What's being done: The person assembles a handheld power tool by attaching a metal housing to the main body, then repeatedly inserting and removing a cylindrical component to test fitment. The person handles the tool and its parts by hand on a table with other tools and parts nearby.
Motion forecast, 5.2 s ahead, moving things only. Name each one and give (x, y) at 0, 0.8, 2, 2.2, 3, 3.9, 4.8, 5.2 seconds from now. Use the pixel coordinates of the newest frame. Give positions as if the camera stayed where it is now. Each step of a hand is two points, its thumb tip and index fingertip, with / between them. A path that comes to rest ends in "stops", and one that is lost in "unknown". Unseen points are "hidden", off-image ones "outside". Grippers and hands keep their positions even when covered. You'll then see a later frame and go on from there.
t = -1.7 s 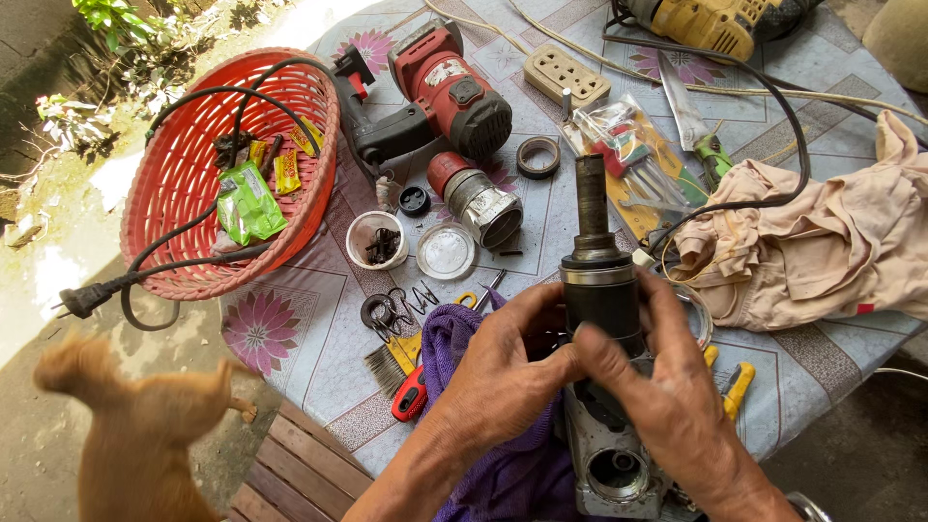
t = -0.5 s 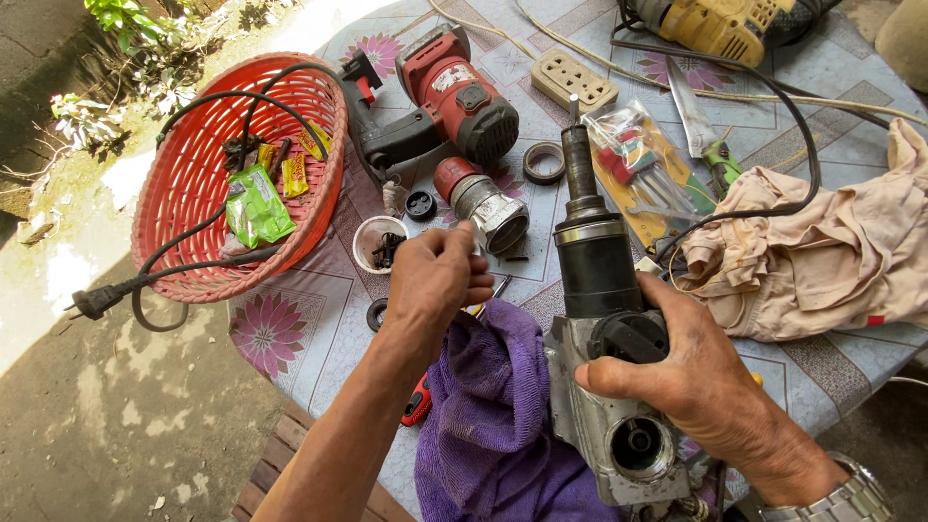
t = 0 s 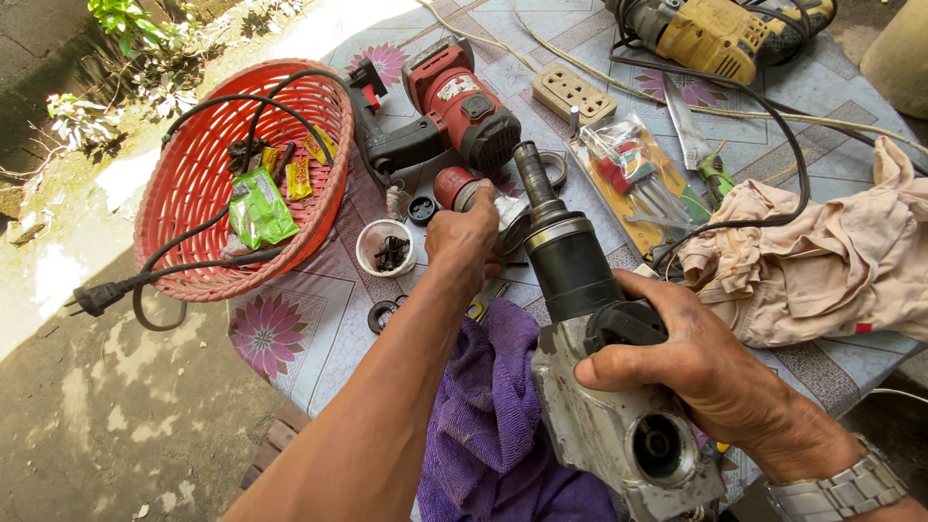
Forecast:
grey metal gearbox body with black barrel and knob: (602, 362) (613, 390) (624, 408) (624, 410) (628, 407) (620, 412) (578, 418) (567, 419)
silver flanged cylindrical housing: (503, 218) (471, 155) (479, 184) (474, 186) (465, 171) (472, 180) (488, 192) (488, 202)
dark red chuck sleeve: (455, 186) hidden (430, 202) stops
left hand: (490, 181)/(472, 229) (435, 138)/(483, 172) (442, 168)/(497, 189) (434, 172)/(487, 185) (434, 178)/(497, 189) (443, 181)/(505, 201) (456, 189)/(493, 181) (455, 195)/(488, 190)
right hand: (597, 366)/(581, 317) (631, 401)/(598, 353) (674, 490)/(626, 340) (686, 507)/(639, 352) (686, 488)/(653, 350) (669, 497)/(637, 351) (585, 435)/(568, 337) (561, 434)/(542, 350)

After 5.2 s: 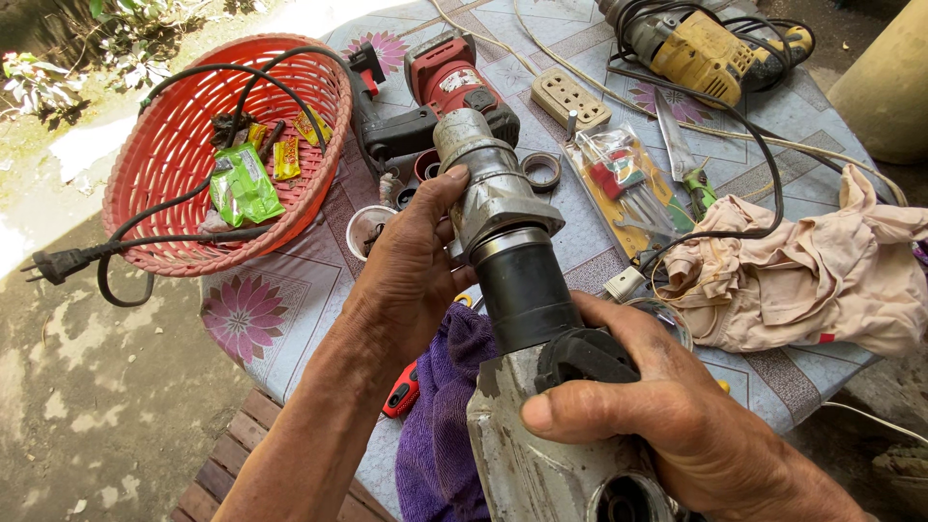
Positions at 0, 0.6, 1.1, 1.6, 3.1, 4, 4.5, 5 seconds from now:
grey metal gearbox body with black barrel and knob: (558, 394) (540, 405) (541, 369) (537, 371) (493, 360) (482, 386) (503, 361) (503, 319)
silver flanged cylindrical housing: (489, 181) (486, 193) (478, 151) (470, 153) (462, 203) (456, 245) (469, 202) (433, 94)
left hand: (456, 172)/(484, 175) (488, 177)/(503, 200) (447, 117)/(487, 128) (386, 63)/(484, 98) (427, 140)/(468, 181) (419, 191)/(469, 237) (419, 137)/(480, 187) (393, 20)/(464, 46)
right hand: (558, 402)/(530, 332) (505, 366)/(513, 294) (508, 307)/(520, 251) (555, 287)/(497, 285) (452, 393)/(494, 283) (439, 436)/(508, 306) (461, 402)/(479, 323) (421, 305)/(468, 229)

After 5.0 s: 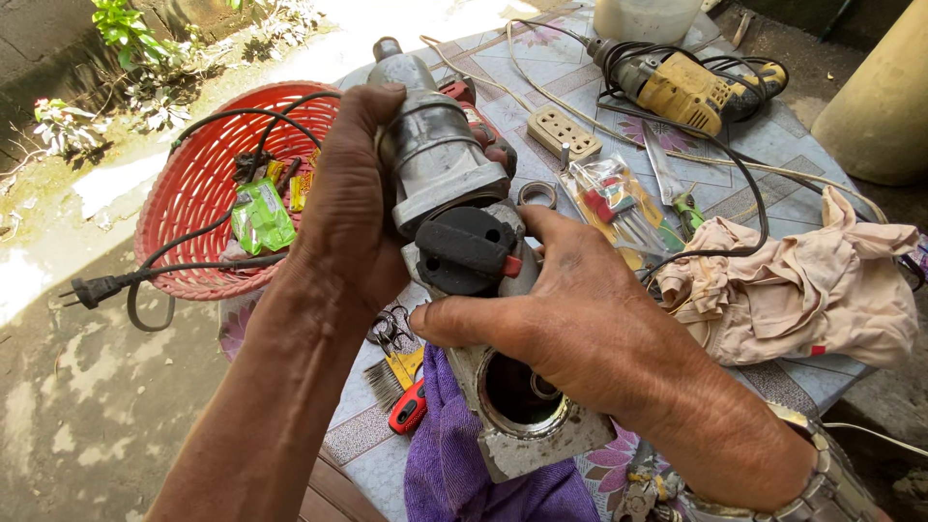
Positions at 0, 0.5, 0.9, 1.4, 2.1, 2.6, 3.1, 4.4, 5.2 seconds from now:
grey metal gearbox body with black barrel and knob: (500, 341) (513, 349) (496, 304) (522, 329) (520, 335) (534, 302) (559, 321) (582, 346) (554, 330)
silver flanged cylindrical housing: (432, 142) (435, 158) (431, 128) (431, 106) (432, 114) (484, 80) (510, 75) (539, 107) (543, 212)
left hand: (397, 83)/(459, 101) (408, 78)/(467, 102) (386, 33)/(465, 90) (393, 41)/(448, 73) (402, 31)/(463, 72) (488, 20)/(537, 52) outside/(542, 10) outside/(519, 25) (532, 190)/(557, 219)
right hand: (424, 329)/(467, 259) (438, 338)/(455, 264) (445, 332)/(524, 199) (447, 299)/(482, 215) (471, 280)/(435, 188) (584, 178)/(519, 188) (606, 236)/(503, 239) (552, 320)/(555, 238) (515, 319)/(541, 264)

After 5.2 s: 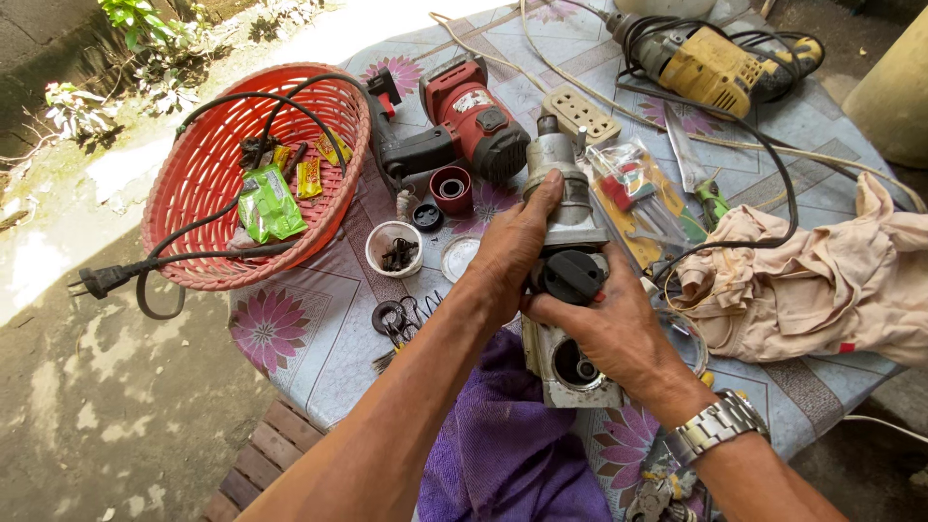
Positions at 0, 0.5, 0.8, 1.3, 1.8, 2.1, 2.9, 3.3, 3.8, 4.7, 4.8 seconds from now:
grey metal gearbox body with black barrel and knob: (573, 322) (557, 320) (558, 318) (563, 315) (554, 308) (554, 311) (554, 314) (551, 318) (547, 322) (550, 313) (548, 310)
silver flanged cylindrical housing: (566, 196) (551, 210) (551, 208) (551, 207) (536, 209) (542, 210) (528, 215) (526, 214) (527, 216) (539, 214) (538, 212)
left hand: (556, 173)/(579, 204) (537, 193)/(551, 234) (536, 193)/(553, 233) (516, 307)/(511, 249) (549, 258)/(530, 245) (550, 264)/(531, 245) (546, 267)/(506, 248) (569, 239)/(500, 264) (548, 245)/(508, 265) (543, 266)/(511, 241) (541, 268)/(509, 238)
right hand: (532, 309)/(561, 251) (522, 309)/(588, 222) (522, 304)/(584, 213) (520, 290)/(583, 225) (560, 281)/(548, 230) (547, 288)/(557, 229) (539, 303)/(558, 230) (529, 296)/(557, 228) (522, 306)/(554, 229) (532, 312)/(563, 229) (532, 312)/(563, 228)

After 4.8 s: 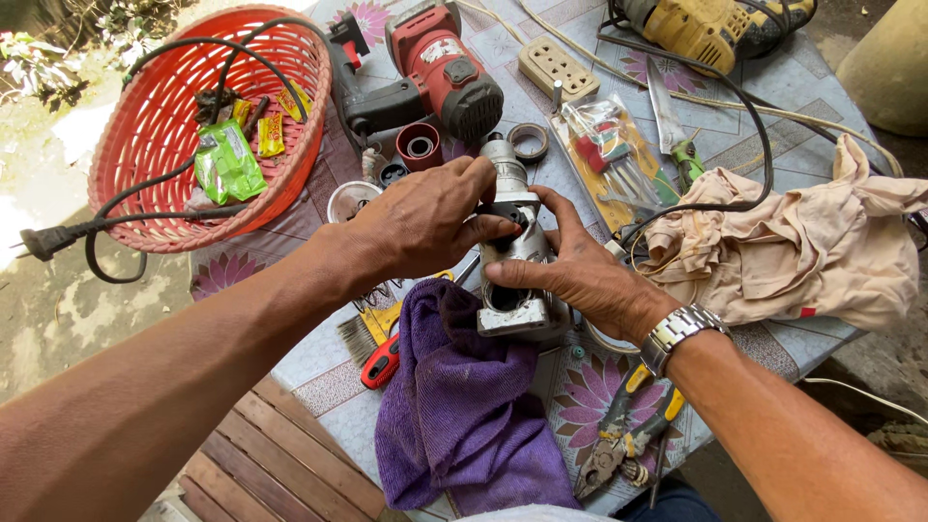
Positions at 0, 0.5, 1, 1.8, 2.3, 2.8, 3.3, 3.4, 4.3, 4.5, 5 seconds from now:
grey metal gearbox body with black barrel and knob: (516, 273) (528, 272) (547, 268) (541, 238) (536, 250) (507, 262) (476, 265) (468, 267) (477, 267) (481, 271) (493, 271)
silver flanged cylindrical housing: (506, 171) (505, 166) (511, 172) (499, 154) (505, 159) (494, 162) (478, 159) (474, 159) (475, 158) (475, 159) (482, 164)
left hand: (508, 230)/(478, 199) (506, 203)/(493, 193) (477, 271)/(485, 271) (485, 256)/(477, 245) (479, 259)/(481, 273) (450, 282)/(481, 280) (458, 290)/(471, 299) (453, 280)/(473, 301) (445, 303)/(463, 292) (457, 293)/(476, 299) (458, 308)/(474, 292)
right hand: (496, 275)/(536, 189) (497, 196)/(528, 192) (494, 254)/(562, 179) (532, 172)/(519, 188) (520, 187)/(512, 203) (482, 211)/(510, 205) (443, 210)/(513, 196) (438, 215)/(515, 183) (447, 213)/(551, 140) (449, 215)/(554, 138) (460, 221)/(560, 152)

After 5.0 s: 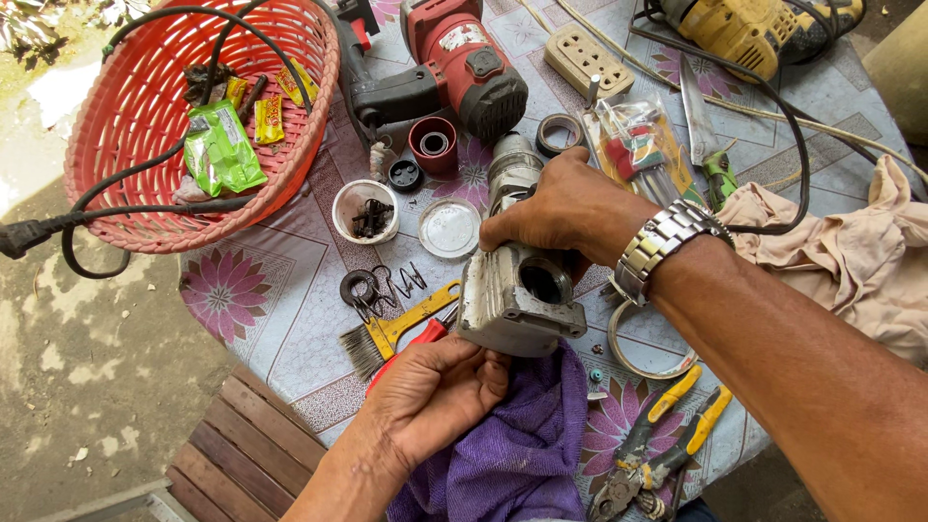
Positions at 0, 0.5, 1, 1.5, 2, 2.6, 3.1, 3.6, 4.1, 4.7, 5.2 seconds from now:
grey metal gearbox body with black barrel and knob: (519, 297) (544, 304) (539, 292) (536, 313) (533, 316) (536, 326) (538, 318) (542, 320) (540, 317) (533, 322) (531, 312)
silver flanged cylindrical housing: (515, 174) (529, 177) (532, 181) (524, 188) (520, 194) (523, 203) (521, 194) (527, 207) (523, 204) (511, 213) (505, 204)
left hand: (478, 337)/(495, 317) (466, 218)/(470, 228) (545, 160)/(529, 204) (551, 190)/(548, 199) (544, 191)/(530, 181) (544, 199)/(536, 176) (552, 163)/(534, 167) (561, 177)/(538, 173) (548, 176)/(542, 184) (531, 174)/(526, 187) (511, 149)/(530, 172)
right hand: (487, 241)/(603, 164) (503, 266)/(592, 184) (501, 284)/(582, 223) (504, 331)/(572, 253) (500, 330)/(572, 256) (494, 344)/(573, 263) (493, 344)/(580, 279) (501, 339)/(583, 275) (499, 338)/(578, 265) (497, 341)/(559, 215) (490, 330)/(549, 210)

